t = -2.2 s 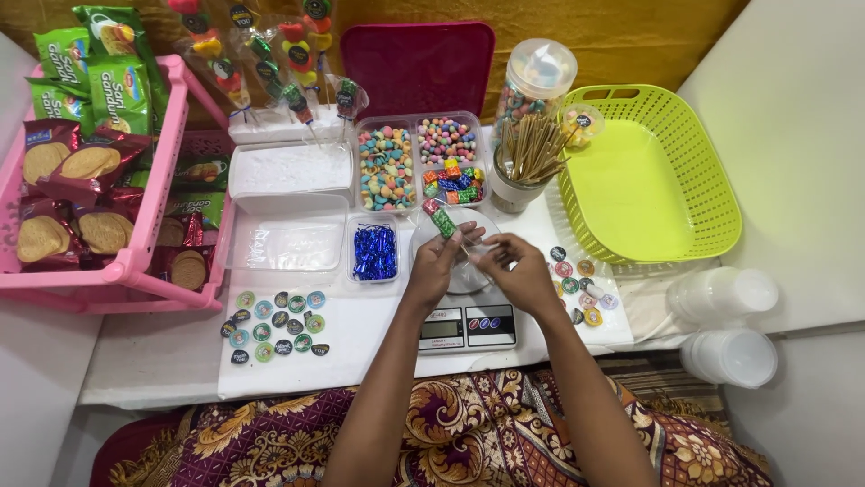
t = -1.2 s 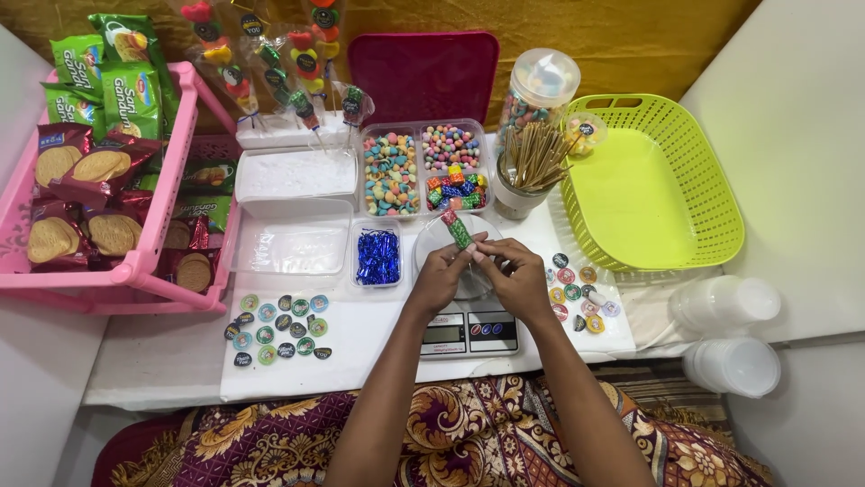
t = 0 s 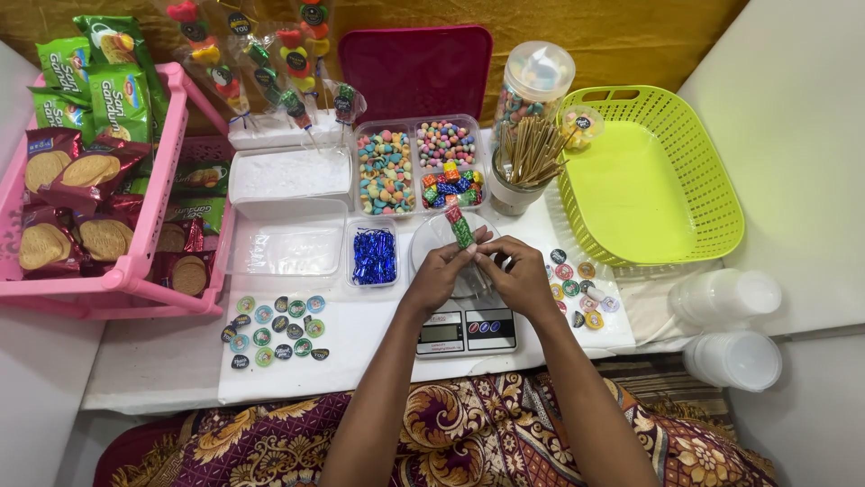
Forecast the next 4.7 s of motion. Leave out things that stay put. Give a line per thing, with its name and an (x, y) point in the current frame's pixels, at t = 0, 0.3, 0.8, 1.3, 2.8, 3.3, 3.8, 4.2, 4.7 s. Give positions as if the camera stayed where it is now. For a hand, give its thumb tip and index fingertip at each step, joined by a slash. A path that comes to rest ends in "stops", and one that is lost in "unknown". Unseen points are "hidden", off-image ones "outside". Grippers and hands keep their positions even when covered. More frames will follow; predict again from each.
red and green dice candy skewer in clear wrapper: (464, 234) (466, 233) (474, 228) (486, 220) (477, 227) stops
left hand: (478, 248)/(488, 236) (482, 246)/(493, 249) (485, 250)/(491, 239) (469, 238)/(470, 235) (480, 248)/(476, 245) stops
right hand: (476, 257)/(475, 251) (476, 256)/(478, 252) (479, 251)/(479, 252) (488, 242)/(488, 245) (482, 246)/(482, 248) (484, 250)/(481, 248) (485, 252)/(482, 250) (480, 249)/(479, 245) (499, 256)/(483, 244)

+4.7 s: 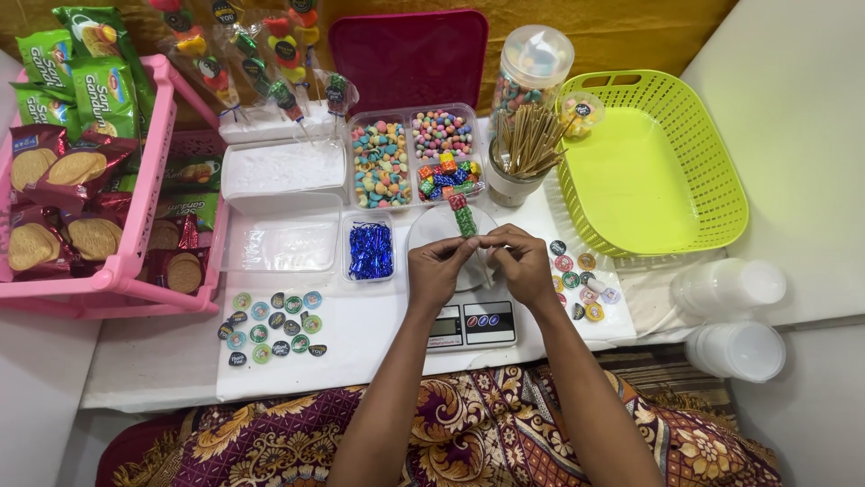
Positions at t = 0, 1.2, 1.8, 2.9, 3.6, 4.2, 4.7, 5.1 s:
red and green dice candy skewer in clear wrapper: (466, 223) (438, 211) (436, 213) (434, 214) (432, 216) (434, 212) (434, 214) (442, 215)
left hand: (478, 243)/(471, 242) (449, 221)/(452, 222) (451, 223)/(454, 227) (446, 223)/(448, 227) (444, 224)/(446, 224) (446, 222)/(447, 225) (447, 223)/(450, 227) (456, 227)/(457, 228)
right hand: (496, 251)/(479, 240) (481, 265)/(492, 259) (486, 240)/(482, 255) (474, 265)/(477, 261) (465, 269)/(469, 268) (472, 263)/(466, 252) (472, 255)/(463, 240) (470, 251)/(465, 245)

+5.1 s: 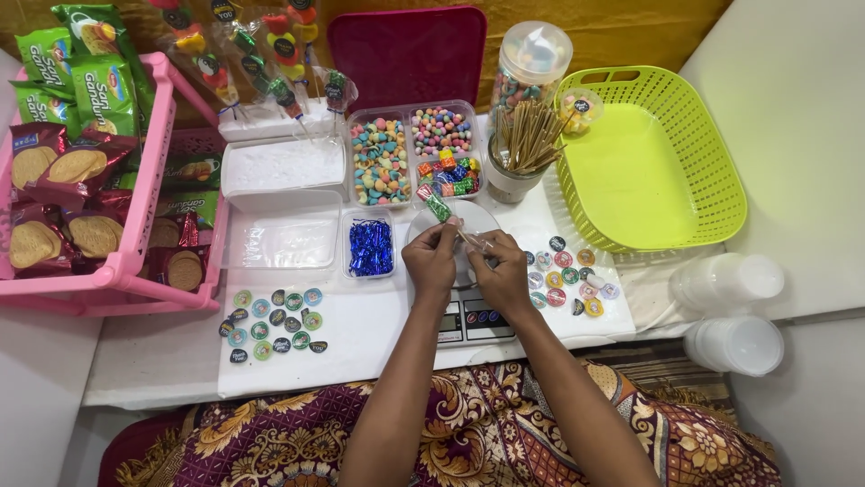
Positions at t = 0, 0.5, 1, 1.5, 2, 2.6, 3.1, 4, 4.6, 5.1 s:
left hand: (455, 223)/(456, 224) (457, 223)/(458, 225) (460, 226)/(462, 229) (457, 226)/(460, 230) (452, 223)/(454, 228) (386, 250)/(395, 246) (459, 226)/(455, 231) (463, 231)/(464, 235) stops
right hand: (469, 247)/(464, 241) (460, 251)/(467, 252) (467, 244)/(467, 242) (461, 245)/(465, 240) (458, 254)/(471, 246) (364, 261)/(363, 250) (372, 241)/(370, 241) (483, 213)/(482, 210) (520, 237)/(517, 236) (516, 277)/(516, 272)

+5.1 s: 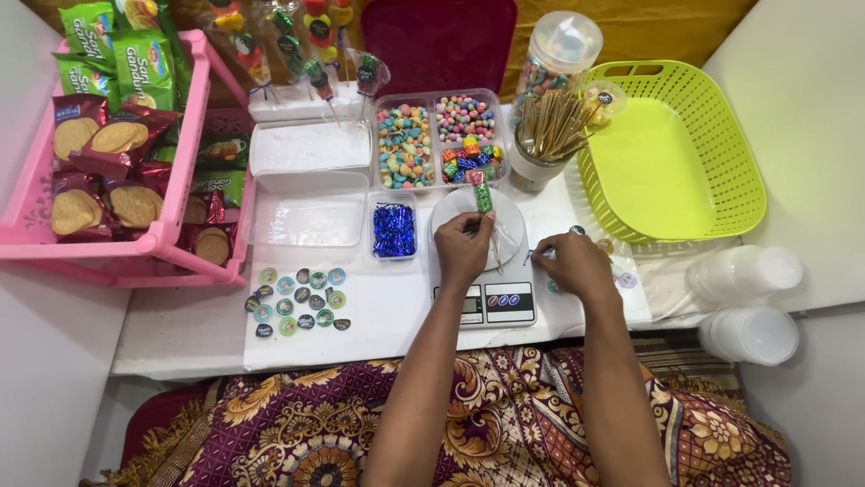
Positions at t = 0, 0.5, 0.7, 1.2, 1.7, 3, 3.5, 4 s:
blue metallic twist tie: hidden hidden hidden (465, 184) (494, 210) (497, 212) stops
right hand: (541, 263)/(540, 258) (403, 230)/(403, 224) (393, 232)/(398, 222) (477, 175)/(466, 189) (508, 210)/(495, 201) (508, 216)/(507, 213) (501, 215)/(504, 217) (503, 221)/(502, 220)

